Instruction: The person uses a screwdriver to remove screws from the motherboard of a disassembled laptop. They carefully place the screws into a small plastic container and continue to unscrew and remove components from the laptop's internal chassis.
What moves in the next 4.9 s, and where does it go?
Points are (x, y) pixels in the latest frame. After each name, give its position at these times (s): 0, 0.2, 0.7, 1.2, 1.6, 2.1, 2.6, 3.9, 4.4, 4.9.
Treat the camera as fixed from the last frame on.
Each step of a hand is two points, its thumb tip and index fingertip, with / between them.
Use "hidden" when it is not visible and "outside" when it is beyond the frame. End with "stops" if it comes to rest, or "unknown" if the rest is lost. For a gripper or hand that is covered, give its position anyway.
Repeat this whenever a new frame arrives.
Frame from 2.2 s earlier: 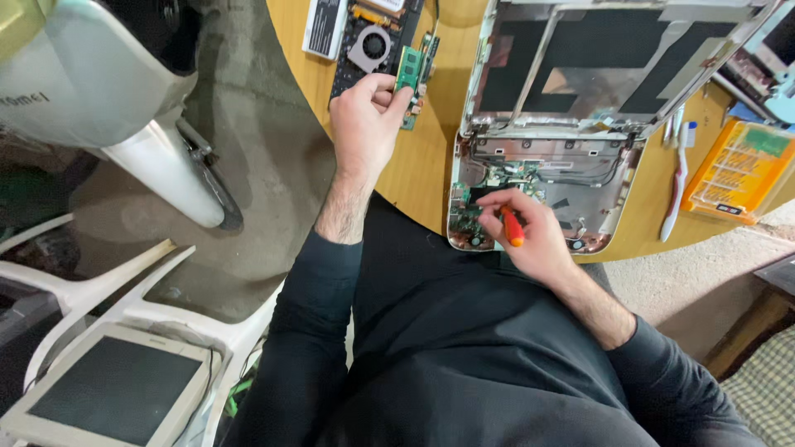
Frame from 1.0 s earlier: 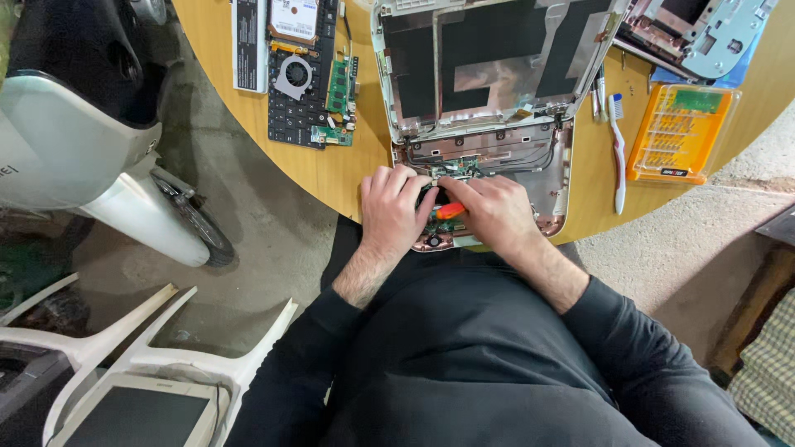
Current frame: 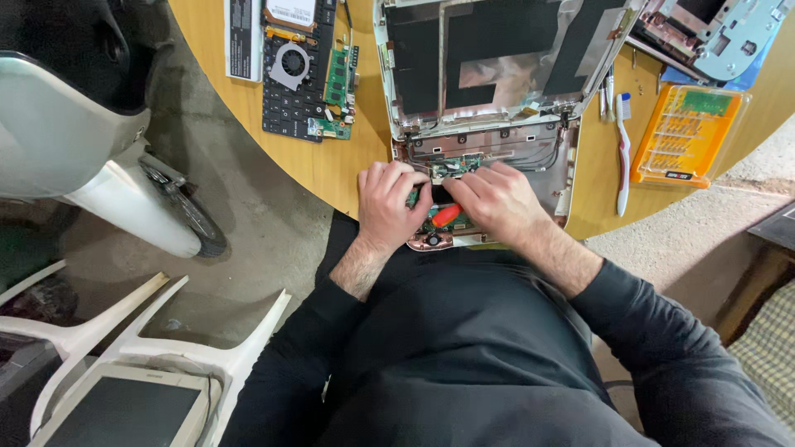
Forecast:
orange-handled screwdriver: (446, 215) (447, 217) (450, 220) (485, 215) (553, 207) (571, 204) (582, 205) (542, 228) stops
black cable with white connectors: hidden hidden hidden (418, 179) (421, 182) (434, 175) (430, 172) (410, 177) (437, 179) (437, 174)
left hand: (426, 182)/(425, 181) (428, 185)/(424, 183) (429, 191)/(428, 185) (430, 196)/(429, 189) (411, 194)/(410, 192) (418, 172)/(412, 173) (421, 177)/(412, 180) (376, 168)/(382, 169) (385, 176)/(398, 178) (412, 185)/(411, 185)
right hand: (452, 185)/(454, 187) (457, 185)/(458, 189) (452, 184)/(465, 196) (473, 205)/(490, 207) (533, 188)/(533, 179) (567, 192)/(572, 192) (565, 194)/(579, 186) (532, 207)/(536, 207) stops

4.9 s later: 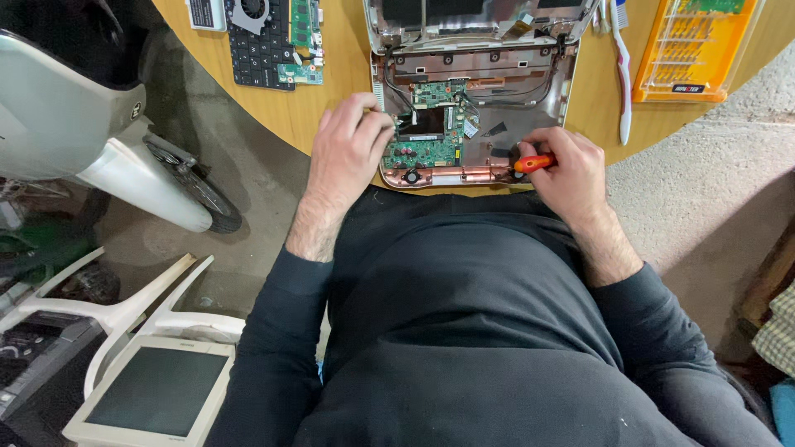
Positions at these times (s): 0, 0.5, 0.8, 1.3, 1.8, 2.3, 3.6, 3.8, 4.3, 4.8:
orange-handled screwdriver: (537, 163) (535, 161) (534, 163) (534, 162) (523, 160) (474, 130) (530, 135) (549, 138) (497, 158) (486, 144)
black cable with white connectors: (400, 102) (349, 85) (365, 101) (356, 95) stops
left hand: (388, 127)/(385, 126) (312, 87)/(314, 83) (353, 98)/(355, 88) (349, 99)/(348, 93) (393, 113)/(390, 96) (431, 82)/(416, 78) (484, 121)/(480, 113) (485, 126)/(478, 118) (438, 122)/(435, 96) (431, 123)/(421, 78)
right hand: (526, 143)/(529, 142) (527, 142)/(531, 143) (527, 144)/(530, 144) (523, 142)/(530, 144) (519, 137)/(521, 134) (469, 111)/(476, 100) (535, 106)/(530, 106) (537, 114)/(549, 108) (491, 139)/(488, 114) (484, 132)/(486, 122)

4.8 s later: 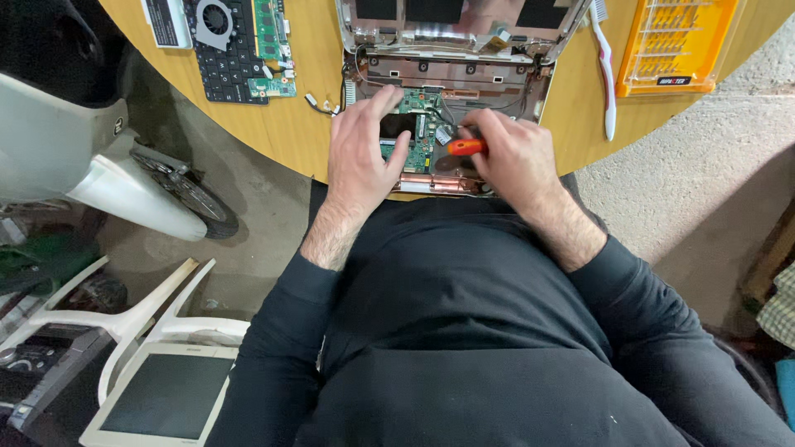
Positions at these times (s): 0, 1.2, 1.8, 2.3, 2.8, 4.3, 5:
orange-handled screwdriver: (467, 147) (477, 135) (474, 121) (480, 92) (481, 129) (507, 112) (498, 143)
small silver wireless card with wires: (442, 134) (461, 109) (450, 111) (450, 96) (450, 80) hidden hidden
left hand: (408, 130)/(393, 87) (426, 90)/(439, 75) (425, 82)/(432, 68) (411, 100)/(413, 89) (425, 84)/(421, 82) (467, 53)/(466, 60) (416, 73)/(408, 70)
right hand: (464, 135)/(466, 124) (473, 125)/(478, 108) (441, 125)/(462, 103) (473, 76)/(478, 67) (473, 103)/(481, 102) (485, 113)/(490, 60) (474, 147)/(473, 148)

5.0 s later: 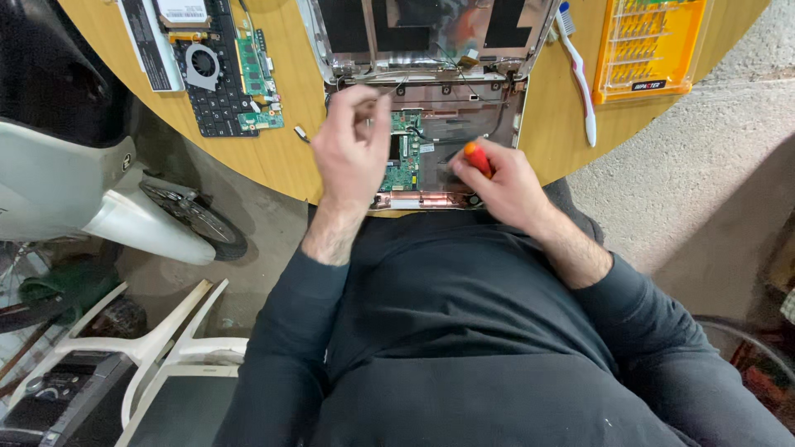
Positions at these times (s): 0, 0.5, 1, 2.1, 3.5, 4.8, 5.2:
orange-handled screwdriver: (478, 159) (438, 175) (437, 169) (465, 147) (430, 129) (480, 133) (461, 112)
left hand: (389, 103)/(381, 100) (403, 143)/(403, 118) (400, 145)/(412, 131) (411, 137)/(398, 138) (415, 135)/(399, 146) (406, 134)/(399, 131) (402, 130)/(395, 130)
right hand: (455, 165)/(455, 165) (439, 179)/(425, 139) (441, 173)/(427, 153) (454, 151)/(451, 141) (430, 124)/(433, 127) (449, 129)/(467, 122) (427, 122)/(452, 109)

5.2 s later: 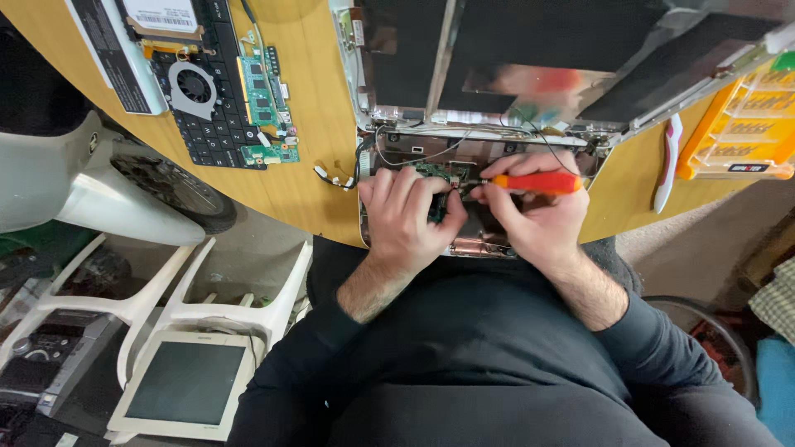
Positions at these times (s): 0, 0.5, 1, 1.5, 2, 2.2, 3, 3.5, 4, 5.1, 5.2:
orange-handled screwdriver: (528, 183) (514, 173) (513, 166) (506, 158) stops
right hand: (483, 186)/(516, 176) (480, 175)/(514, 165) (469, 166)/(508, 156) (480, 168)/(506, 150) (488, 171)/(518, 149) (479, 171)/(509, 151) (475, 167)/(503, 153) stops

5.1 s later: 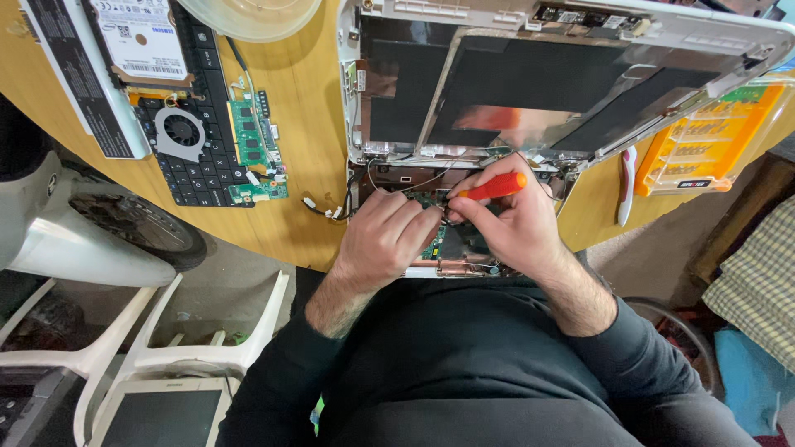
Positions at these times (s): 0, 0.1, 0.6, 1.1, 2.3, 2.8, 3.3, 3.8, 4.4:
orange-handled screwdriver: (491, 187) (491, 188) (496, 193) (493, 190) (508, 239) (470, 234) (517, 254) (552, 240) (572, 246)
left hand: (442, 218)/(436, 211) (442, 219)/(436, 212) (444, 220)/(433, 213) (441, 217)/(435, 211) (428, 217)/(417, 228) (401, 249)/(389, 232) (381, 263)/(376, 229) (404, 265)/(395, 230) (387, 286)/(376, 254)
right hand: (456, 196)/(480, 183) (455, 197)/(481, 184) (454, 196)/(482, 187) (458, 195)/(481, 186) (473, 235)/(482, 237) (466, 239)/(484, 245) (492, 265)/(504, 264) (525, 248)/(531, 247) (546, 244)/(544, 252)

